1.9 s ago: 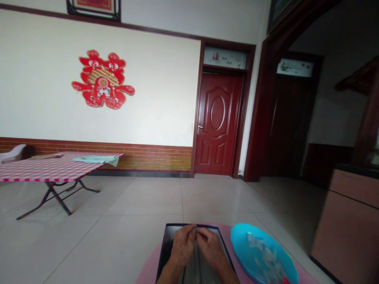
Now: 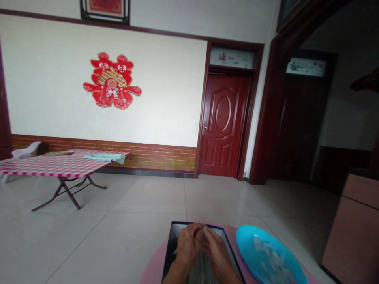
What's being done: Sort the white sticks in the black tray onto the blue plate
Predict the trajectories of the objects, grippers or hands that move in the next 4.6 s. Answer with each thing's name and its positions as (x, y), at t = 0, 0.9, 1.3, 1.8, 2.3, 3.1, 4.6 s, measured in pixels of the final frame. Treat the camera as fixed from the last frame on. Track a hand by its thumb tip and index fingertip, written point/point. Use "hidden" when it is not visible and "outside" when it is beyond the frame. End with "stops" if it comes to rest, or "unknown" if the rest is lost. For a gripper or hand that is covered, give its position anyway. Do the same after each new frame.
left hand: (199, 231)/(205, 228) (203, 236)/(208, 235) (203, 236)/(208, 236) (201, 239)/(205, 239) (201, 239)/(205, 238) (201, 241)/(205, 240) (199, 230)/(201, 229)
right hand: (204, 228)/(200, 228) (210, 230)/(207, 240) (209, 231)/(205, 239) (207, 235)/(205, 236) (208, 234)/(205, 239) (210, 236)/(206, 245) (217, 226)/(213, 237)

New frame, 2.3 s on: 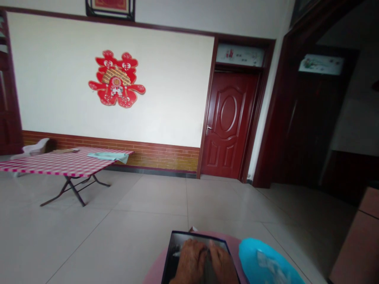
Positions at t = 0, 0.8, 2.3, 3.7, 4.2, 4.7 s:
small translucent cap: hidden hidden hidden hidden (238, 236) (213, 240)
left hand: (202, 252)/(207, 252) (202, 255)/(206, 254) (200, 244)/(202, 242) (205, 250)/(210, 242) (206, 250)/(210, 243) (209, 251)/(215, 239)
right hand: (210, 248)/(206, 252) (212, 250)/(207, 259) (220, 241)/(215, 251) (271, 274)/(275, 276) (238, 235)/(239, 237) (216, 238)/(213, 237)

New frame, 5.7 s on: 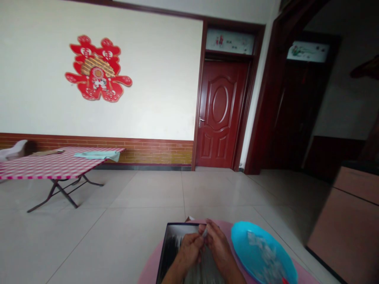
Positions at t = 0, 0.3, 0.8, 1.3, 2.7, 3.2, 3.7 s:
translucent white pen barrel: (202, 236) (200, 235) (199, 235) (198, 236) (207, 230) (207, 229) (201, 237)
left hand: (205, 235)/(205, 249) (203, 232)/(202, 250) (197, 238)/(201, 232) (197, 240)/(202, 241) unknown

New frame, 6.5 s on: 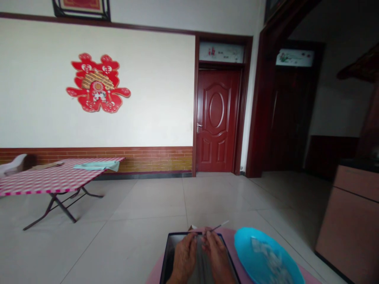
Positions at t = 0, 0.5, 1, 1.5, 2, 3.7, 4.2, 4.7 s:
translucent white pen barrel: (196, 234) (201, 237) (200, 240) (205, 242) (202, 240) (211, 248) (206, 246) (208, 243)
left hand: (196, 238)/(200, 234) (201, 244)/(205, 238) (198, 242)/(206, 244) (202, 247)/(206, 240) (199, 245)/(203, 235) (211, 249)/(215, 250) (206, 250)/(210, 244) (207, 247)/(212, 241)

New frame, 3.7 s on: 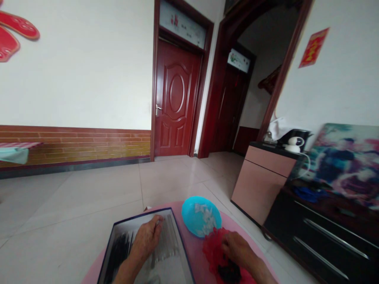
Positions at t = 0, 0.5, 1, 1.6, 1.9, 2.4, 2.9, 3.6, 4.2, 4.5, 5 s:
translucent white pen barrel: (160, 221) (155, 221) (157, 218) (153, 212) (152, 214) (152, 215) (151, 217) (153, 218) stops
left hand: (160, 222)/(164, 221) (155, 225)/(159, 218) (156, 222)/(162, 215) (152, 215)/(156, 211) (151, 217)/(156, 210) (151, 218)/(156, 212) (150, 219)/(154, 217) (152, 220)/(158, 218) (151, 222)/(156, 218) stops

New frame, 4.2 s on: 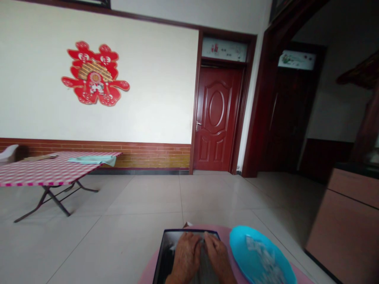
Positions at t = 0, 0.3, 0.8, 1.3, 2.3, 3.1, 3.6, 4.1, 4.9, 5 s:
translucent white pen barrel: hidden hidden hidden hidden (186, 225) (194, 233) (195, 236) (195, 230) (200, 236) (200, 236)
small translucent cap: hidden hidden hidden hidden hidden hidden hidden (209, 224) (205, 231) (204, 231)
left hand: (198, 242)/(202, 240) (198, 242)/(201, 241) (197, 243)/(201, 242) (197, 244)/(201, 241) (189, 227)/(187, 224) (193, 237)/(197, 232) (194, 240)/(198, 234) (195, 237)/(198, 226) (200, 241)/(206, 230) (200, 241)/(206, 231)

